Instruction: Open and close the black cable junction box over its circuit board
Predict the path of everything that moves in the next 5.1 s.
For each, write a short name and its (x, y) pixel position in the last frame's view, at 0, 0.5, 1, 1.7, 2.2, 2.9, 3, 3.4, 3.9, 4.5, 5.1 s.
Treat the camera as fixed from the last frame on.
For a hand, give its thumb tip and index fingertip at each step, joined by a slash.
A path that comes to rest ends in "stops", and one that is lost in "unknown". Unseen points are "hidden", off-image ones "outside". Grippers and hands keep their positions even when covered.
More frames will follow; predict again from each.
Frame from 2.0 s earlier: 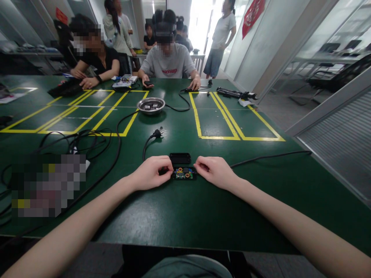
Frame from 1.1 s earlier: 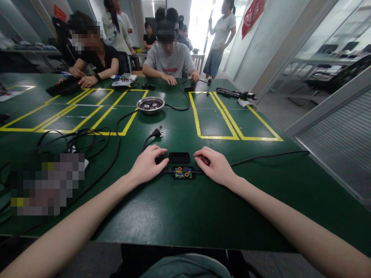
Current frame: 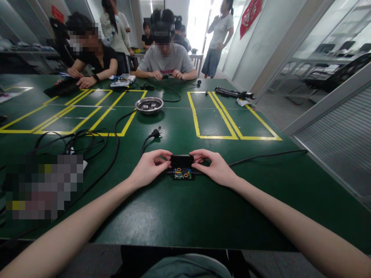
black junction box lid: (182, 161) (183, 162) (183, 163) (183, 163) (183, 165) (183, 170) (183, 171) (184, 172) (186, 173) (187, 176) (187, 178)
left hand: (172, 164)/(173, 158) (172, 166)/(173, 160) (172, 167)/(172, 163) (171, 167)/(172, 163) (173, 171)/(173, 165) (174, 181)/(175, 171) (174, 181)/(175, 171) (173, 182)/(177, 171) (177, 183)/(181, 172) (177, 181)/(178, 176) (182, 183)/(179, 179)
right hand: (192, 165)/(188, 156) (194, 162)/(190, 158) (194, 163)/(191, 161) (194, 164)/(190, 161) (194, 166)/(190, 164) (195, 179)/(190, 173) (195, 179)/(190, 174) (195, 181)/(187, 172) (194, 182)/(185, 173) (189, 183)/(183, 175) (189, 185)/(183, 177)

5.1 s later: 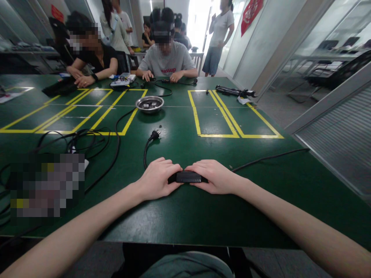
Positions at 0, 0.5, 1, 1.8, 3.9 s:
black junction box lid: (188, 176) (189, 177) (190, 176) (183, 170) hidden
left hand: (183, 181)/(180, 177) (185, 184)/(178, 179) (187, 182)/(188, 171) (184, 173)/(185, 171) (183, 180)/(192, 170)
right hand: (190, 184)/(184, 175) (190, 186)/(186, 176) (189, 184)/(190, 175) (193, 177)/(192, 180) unknown

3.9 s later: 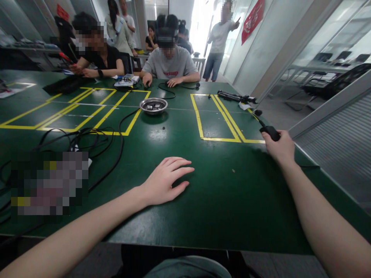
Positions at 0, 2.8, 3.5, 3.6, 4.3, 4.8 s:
black junction box lid: hidden hidden (191, 173) (190, 171) (188, 163) (189, 162)
circuit board with black power cable: hidden hidden (196, 184) (196, 182) (190, 177) (191, 175)
left hand: (187, 182)/(196, 172) (187, 186)/(192, 183) (189, 199)/(185, 180) (187, 198)/(186, 174) (183, 184)/(187, 174) (180, 174)/(181, 170)

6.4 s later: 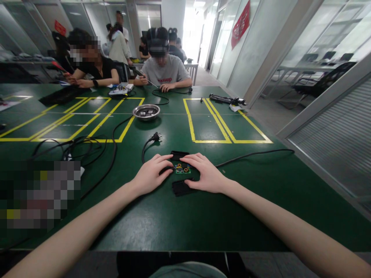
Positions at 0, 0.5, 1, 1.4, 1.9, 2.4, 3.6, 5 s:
black junction box lid: (179, 155) (178, 157) (179, 158) (179, 158) (179, 158) (179, 158) (179, 158) (182, 164)
circuit board with black power cable: (183, 168) (182, 168) (184, 171) (183, 182) (183, 177) stops
left hand: (171, 170)/(173, 170) (170, 169)/(173, 169) (171, 174)/(174, 175) (168, 183)/(169, 185) (170, 179)/(171, 178) (171, 177)/(171, 181) (173, 176)/(174, 179) (169, 167)/(174, 168)
right hand: (186, 181)/(178, 162) (187, 180)/(179, 158) (198, 170)/(206, 175) (197, 177)/(200, 182) (198, 174)/(199, 180) (196, 173)/(199, 179) (194, 169)/(198, 175) (192, 164)/(188, 160)

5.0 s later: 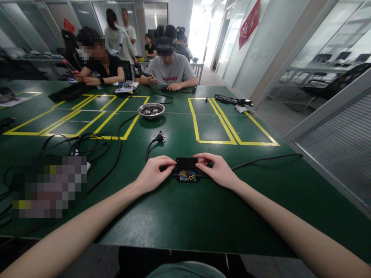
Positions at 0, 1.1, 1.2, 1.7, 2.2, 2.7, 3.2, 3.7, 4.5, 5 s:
black junction box lid: (186, 163) (186, 165) (186, 166) (186, 170) (187, 172) stops
left hand: (173, 166)/(178, 167) (174, 165)/(177, 163) (174, 165)/(177, 163) (173, 166)/(178, 166) (174, 167)/(178, 169) (177, 176)/(180, 171) (180, 183)/(184, 170) (183, 182)/(184, 173) (186, 182)/(185, 172) (188, 182)/(186, 172)
right hand: (196, 164)/(192, 160) (197, 164)/(194, 163) (197, 165)/(194, 163) (198, 174)/(195, 173) (199, 180)/(193, 175) (199, 181)/(192, 175) (196, 183)/(186, 173) (192, 180)/(183, 173) (190, 180)/(188, 174) (189, 180)/(188, 173)

